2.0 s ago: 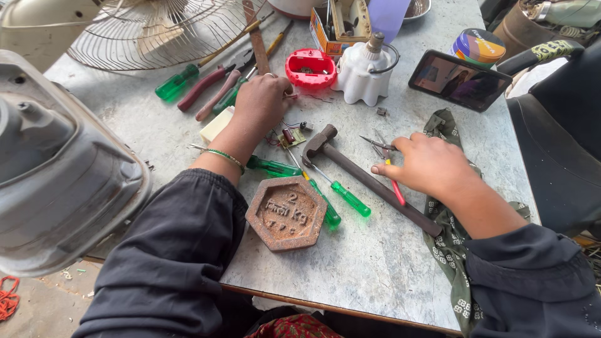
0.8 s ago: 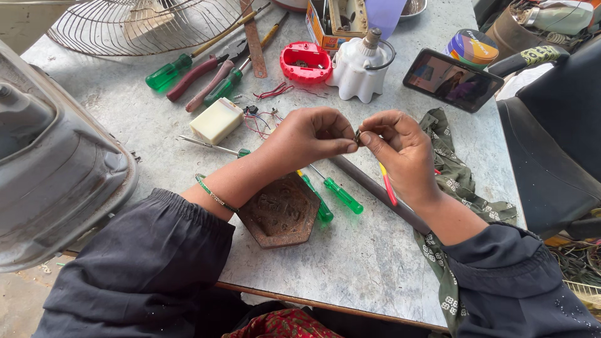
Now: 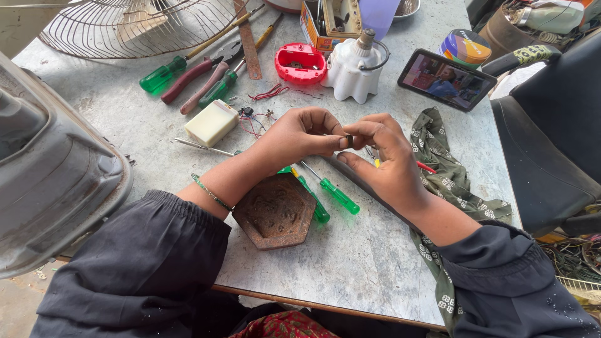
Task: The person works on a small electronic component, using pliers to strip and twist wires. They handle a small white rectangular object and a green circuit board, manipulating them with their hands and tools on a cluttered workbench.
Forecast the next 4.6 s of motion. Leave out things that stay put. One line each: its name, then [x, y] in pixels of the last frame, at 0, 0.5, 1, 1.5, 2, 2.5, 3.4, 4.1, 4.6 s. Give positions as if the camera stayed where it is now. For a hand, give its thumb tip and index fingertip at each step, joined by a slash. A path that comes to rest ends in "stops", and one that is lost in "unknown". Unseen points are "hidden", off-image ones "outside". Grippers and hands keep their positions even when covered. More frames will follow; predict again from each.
small green circuit board with wires: [283, 131] [283, 131] [283, 131] [283, 131] [283, 131] [283, 115] [284, 125] [248, 108] [247, 103]
small green-handled screwdriver: [331, 190] [331, 190] [331, 190] [331, 190] [331, 190] [331, 190] [337, 186] [367, 219] [378, 226]
tiny dark electronic component: [348, 141] [350, 137] [337, 125] hidden hidden hidden hidden hidden hidden
left hand: [344, 142]/[342, 138] [343, 143]/[342, 138] [333, 129]/[336, 121] [302, 86]/[306, 66] [314, 60]/[325, 27] [278, 121]/[285, 109] [251, 129]/[262, 118] [255, 88]/[239, 85] [237, 83]/[250, 83]
right hand: [344, 158]/[347, 135] [358, 141]/[353, 130] [364, 143]/[362, 122] [349, 148]/[347, 132] [348, 150]/[342, 133] [340, 174]/[330, 149] [338, 210]/[337, 201] [336, 196]/[334, 188] [334, 196]/[331, 186]

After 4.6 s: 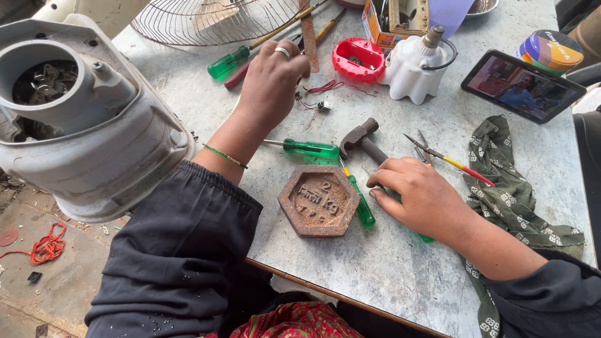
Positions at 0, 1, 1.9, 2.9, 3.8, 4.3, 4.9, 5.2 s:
small green circuit board with wires: [299, 95] [309, 100] [306, 112] [313, 102] [313, 102] [312, 88] [343, 147] [341, 149]
white rectangular battery: [256, 105] [256, 105] [256, 105] [256, 105] [256, 105] [256, 105] [269, 124] [268, 122]
left hand: [291, 75]/[303, 76] [308, 88]/[304, 87] [329, 86]/[314, 98] [298, 187]/[296, 180] [322, 241]/[340, 234] [315, 81]/[306, 73] [351, 142]/[350, 132] [357, 188]/[384, 186]
right hand: [374, 195]/[373, 185] [374, 196]/[371, 187] [371, 196]/[370, 187] [371, 189]/[372, 182] [378, 194]/[379, 184] [379, 195]/[381, 186] [371, 172]/[376, 136] [369, 183]/[363, 142]

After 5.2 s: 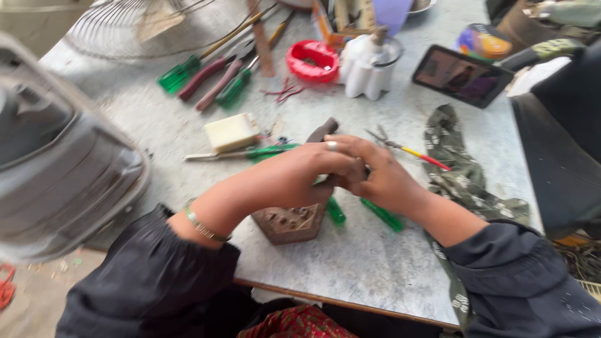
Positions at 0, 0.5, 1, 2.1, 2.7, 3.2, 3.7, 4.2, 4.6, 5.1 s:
yellow and red handled cutting pliers: [401, 149] [401, 149] [401, 149] [401, 149] [401, 149] [394, 155] [398, 172] [371, 144] [341, 155] [336, 162]
small green circuit board with wires: [310, 151] [308, 153] [307, 154] [314, 140] [319, 144] [302, 116] [305, 114] [311, 131] [316, 137] [325, 143]
left hand: [329, 187]/[354, 183] [334, 139]/[341, 116] [336, 138]/[344, 131] [308, 152]/[311, 138] [310, 135]/[310, 132] [302, 106]/[309, 98] [300, 103]/[308, 71] [309, 130]/[328, 100] [320, 127]/[334, 113] [326, 139]/[337, 127]
right hand: [341, 181]/[330, 142] [365, 144]/[363, 132] [365, 156]/[365, 125] [381, 134]/[381, 122] [377, 144]/[372, 123] [385, 184]/[418, 148] [412, 200]/[414, 165] [382, 170]/[384, 131] [356, 179]/[355, 137] [350, 183]/[346, 144]

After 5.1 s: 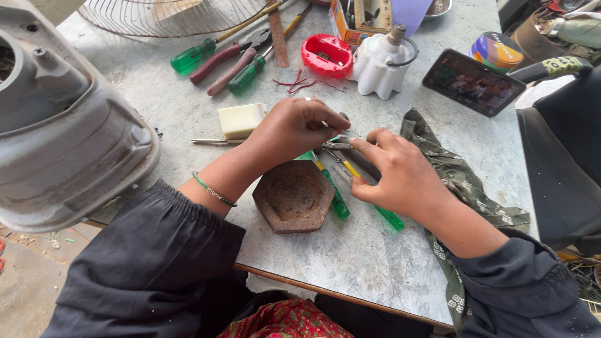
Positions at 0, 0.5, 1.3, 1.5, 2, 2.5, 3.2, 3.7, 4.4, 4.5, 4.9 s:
yellow and red handled cutting pliers: [345, 158] [344, 156] [340, 152] [343, 154] [343, 156] [347, 154] [349, 152] [364, 156] [371, 145] [370, 145] [375, 156]
small green circuit board with wires: [333, 139] [326, 133] [331, 134] [332, 134] [332, 133] [331, 131] [329, 126] [326, 137] stops
left hand: [334, 135]/[346, 124] [325, 129]/[336, 119] [332, 129]/[342, 119] [329, 125]/[341, 116] [331, 125]/[340, 114] [331, 130]/[341, 119] [332, 105]/[336, 75] [322, 101]/[326, 82] [329, 103]/[333, 83] [331, 106]/[337, 86] [327, 92]/[332, 76]
right hand: [355, 181]/[353, 142] [354, 180]/[353, 147] [349, 174]/[347, 138] [350, 175]/[350, 140] [352, 181]/[352, 136] [353, 174]/[353, 139] [357, 171]/[355, 138] [371, 177]/[371, 136] [377, 166]/[363, 140] [378, 166]/[362, 142] [372, 176]/[365, 143]

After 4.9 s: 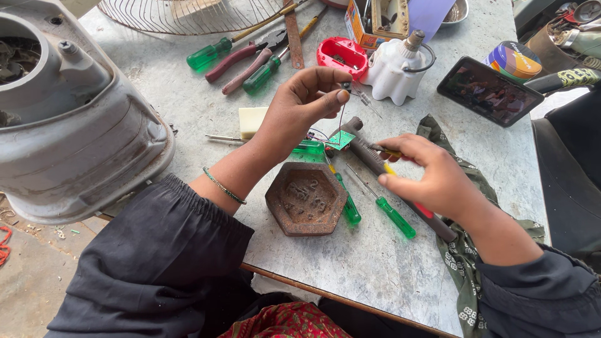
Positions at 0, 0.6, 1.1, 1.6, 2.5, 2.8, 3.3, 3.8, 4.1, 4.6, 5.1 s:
yellow and red handled cutting pliers: [388, 161] [354, 159] [358, 168] [391, 151] [353, 148] [343, 146] [352, 149] [365, 143] [370, 139] [363, 142] [363, 140]
small green circuit board with wires: [340, 139] [331, 143] [330, 147] [333, 143] [319, 116] [323, 104] [323, 118] [333, 106] [332, 96] [337, 109] [347, 113]
left hand: [344, 95]/[349, 79] [354, 103]/[363, 89] [339, 97]/[345, 85] [341, 159]/[359, 118] [312, 100]/[330, 99] [327, 113]/[327, 97] [333, 105]/[315, 107] [332, 119]/[333, 91] [333, 115]/[316, 98] [324, 124]/[334, 90] [334, 132]/[335, 74]
right hand: [384, 182]/[377, 149] [358, 177]/[360, 138] [359, 187]/[360, 149] [390, 168]/[396, 136] [352, 167]/[355, 132] [343, 166]/[346, 130] [351, 168]/[349, 137] [368, 156]/[355, 139] [372, 150]/[357, 136] [354, 159]/[357, 128] [359, 148]/[354, 132]

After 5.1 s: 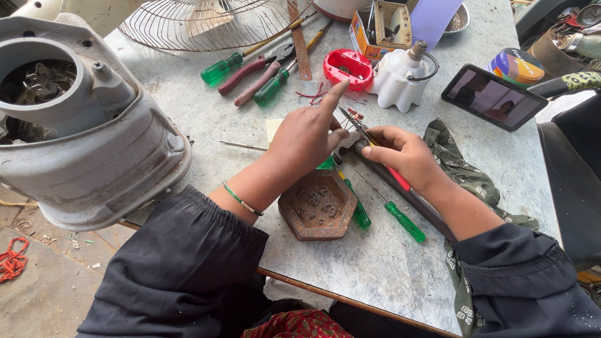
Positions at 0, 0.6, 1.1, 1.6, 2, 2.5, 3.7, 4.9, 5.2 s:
small green circuit board with wires: [355, 118] [357, 117] [352, 113] [346, 110] [355, 117] [350, 117] [350, 119] [349, 114] [345, 114]
left hand: [343, 137]/[343, 81] [339, 130]/[335, 131] [343, 123]/[359, 113] [336, 128]/[337, 123] [351, 137]/[344, 126] [346, 137]/[347, 95] [347, 134]/[348, 103] [344, 121]/[351, 101] [344, 128]/[351, 105]
right hand: [368, 152]/[362, 137] [372, 150]/[363, 137] [382, 148]/[375, 138] [361, 145]/[367, 134] [366, 147]/[372, 128] [358, 157]/[376, 128] [356, 164]/[372, 138] [379, 155]/[370, 124] [371, 155]/[369, 128]

